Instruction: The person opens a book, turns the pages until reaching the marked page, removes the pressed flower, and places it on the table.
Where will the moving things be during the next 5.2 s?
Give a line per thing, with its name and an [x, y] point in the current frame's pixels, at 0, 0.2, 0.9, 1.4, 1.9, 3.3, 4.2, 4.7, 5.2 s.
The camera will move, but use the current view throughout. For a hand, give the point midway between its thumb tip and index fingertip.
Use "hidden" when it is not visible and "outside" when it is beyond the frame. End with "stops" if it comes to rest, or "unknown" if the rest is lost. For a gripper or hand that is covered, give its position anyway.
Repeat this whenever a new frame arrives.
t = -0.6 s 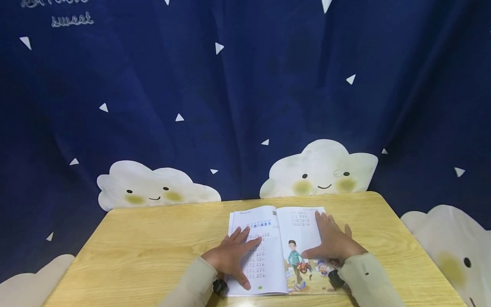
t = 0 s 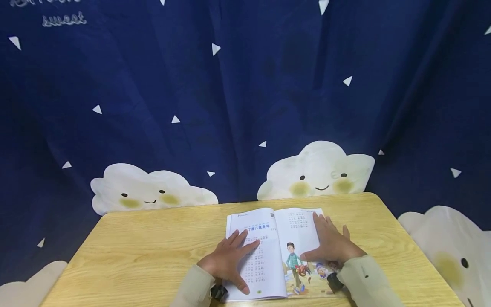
right hand: [309, 234] [308, 234] [308, 224] [311, 219] [319, 211] [325, 210] [280, 245] [272, 254] [270, 256]

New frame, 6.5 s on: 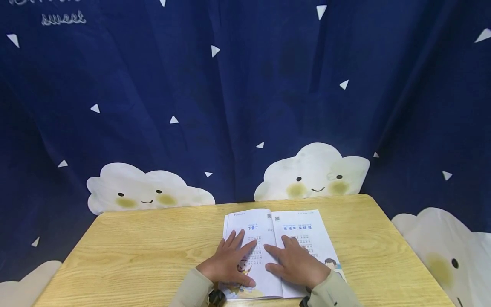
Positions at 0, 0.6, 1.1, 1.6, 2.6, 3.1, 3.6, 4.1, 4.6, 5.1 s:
right hand: [267, 257] [269, 254] [283, 238] [299, 230] [305, 234] unknown

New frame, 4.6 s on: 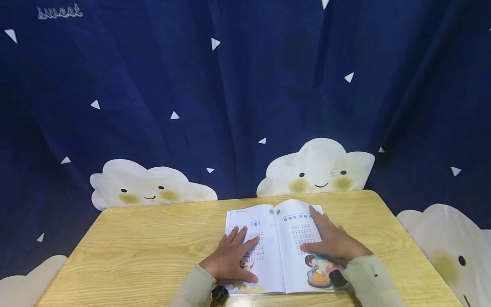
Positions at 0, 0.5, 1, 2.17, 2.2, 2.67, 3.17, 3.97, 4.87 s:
right hand: [306, 225] [311, 214] [324, 206] [294, 236] [292, 238] [280, 248] [275, 250] [269, 255] [270, 255]

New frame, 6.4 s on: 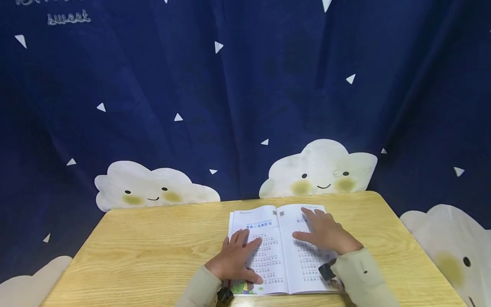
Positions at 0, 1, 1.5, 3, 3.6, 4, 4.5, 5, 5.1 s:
right hand: [299, 221] [308, 225] [307, 227] [306, 224] [304, 216] [313, 206] [326, 208] stops

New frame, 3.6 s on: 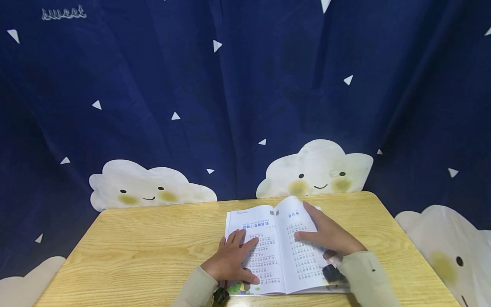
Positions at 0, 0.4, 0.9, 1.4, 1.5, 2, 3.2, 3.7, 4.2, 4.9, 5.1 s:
right hand: [301, 216] [310, 206] [323, 208] [321, 208] [321, 208] [304, 226] [270, 254] [270, 255] [270, 254] [270, 252] [273, 247]

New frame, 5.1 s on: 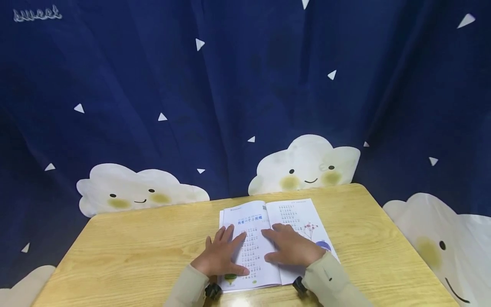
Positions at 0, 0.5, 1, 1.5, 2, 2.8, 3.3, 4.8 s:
pressed pink flower sprig: [310, 229] [310, 229] [310, 229] [308, 228] [310, 228] [322, 223] [337, 221] [330, 222]
right hand: [265, 243] [284, 227] [315, 224] [317, 233] [319, 233] [330, 225] [346, 227] [332, 227]

